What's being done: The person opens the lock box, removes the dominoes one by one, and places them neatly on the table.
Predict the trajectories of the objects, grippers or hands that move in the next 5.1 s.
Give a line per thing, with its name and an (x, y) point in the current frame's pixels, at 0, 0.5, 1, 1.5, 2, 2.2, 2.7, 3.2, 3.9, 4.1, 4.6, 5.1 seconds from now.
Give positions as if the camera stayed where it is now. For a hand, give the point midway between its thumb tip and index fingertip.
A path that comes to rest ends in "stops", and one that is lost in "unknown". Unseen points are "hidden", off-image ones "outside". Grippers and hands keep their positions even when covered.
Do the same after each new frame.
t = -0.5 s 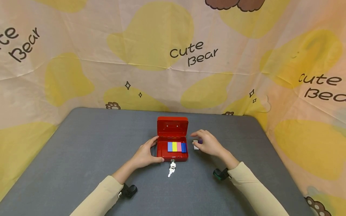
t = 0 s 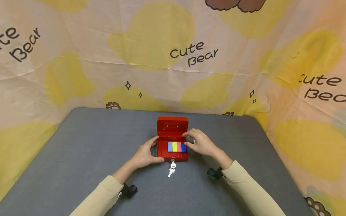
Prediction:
right hand: (182, 141) (174, 142) (168, 145) (166, 146) (166, 146) (166, 147) (165, 148) (165, 149) (165, 149) (164, 149) (165, 148) (171, 145)

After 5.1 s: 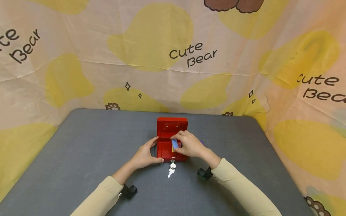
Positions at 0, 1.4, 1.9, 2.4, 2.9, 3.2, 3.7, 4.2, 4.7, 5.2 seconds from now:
light blue domino: (175, 144) (197, 140) (202, 142) (206, 143) stops
right hand: (170, 145) (193, 140) (198, 142) (201, 143) (202, 145) (201, 145) (201, 146) (201, 146) (200, 144) (197, 141)

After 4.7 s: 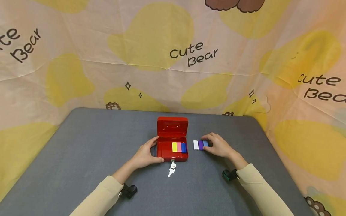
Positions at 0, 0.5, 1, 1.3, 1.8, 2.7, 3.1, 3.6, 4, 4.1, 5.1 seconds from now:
right hand: (200, 144) (198, 141) (192, 138) (187, 138) (180, 140) (174, 142) (173, 142) stops

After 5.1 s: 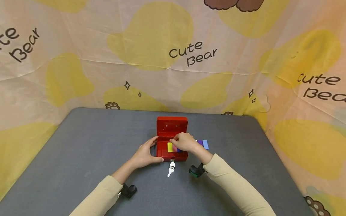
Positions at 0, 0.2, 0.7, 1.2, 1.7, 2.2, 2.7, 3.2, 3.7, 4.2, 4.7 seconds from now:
yellow domino: (170, 147) (170, 147) (169, 147) (165, 147) (162, 148) stops
pink domino: (175, 148) (174, 148) (174, 148) (169, 148) (167, 148) (167, 148) (165, 148) stops
dark blue domino: (178, 151) (178, 150) (178, 151) (174, 150) (171, 149) (171, 149) (170, 149) stops
right hand: (169, 142) (171, 143) (171, 145) (167, 143) (167, 142) (168, 144) (166, 145) (165, 144) (164, 142) (160, 145) (158, 147)

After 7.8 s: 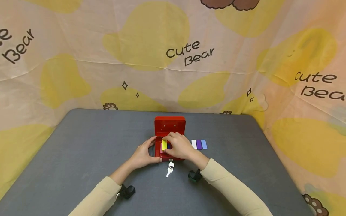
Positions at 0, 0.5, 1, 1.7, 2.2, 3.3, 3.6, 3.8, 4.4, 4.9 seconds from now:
yellow domino: (164, 145) (173, 142) (184, 140) (195, 142) (203, 144) (209, 144) stops
right hand: (161, 146) (170, 143) (181, 142) (192, 143) (200, 144) (207, 144) stops

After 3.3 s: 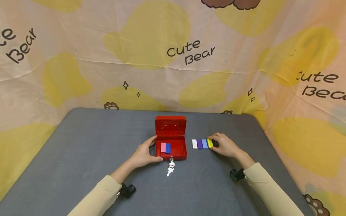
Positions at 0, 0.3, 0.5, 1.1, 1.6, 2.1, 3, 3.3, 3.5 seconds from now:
right hand: (208, 143) (207, 144) (207, 144) (207, 144) (207, 143) (203, 139) (184, 139) (179, 139) (174, 140)

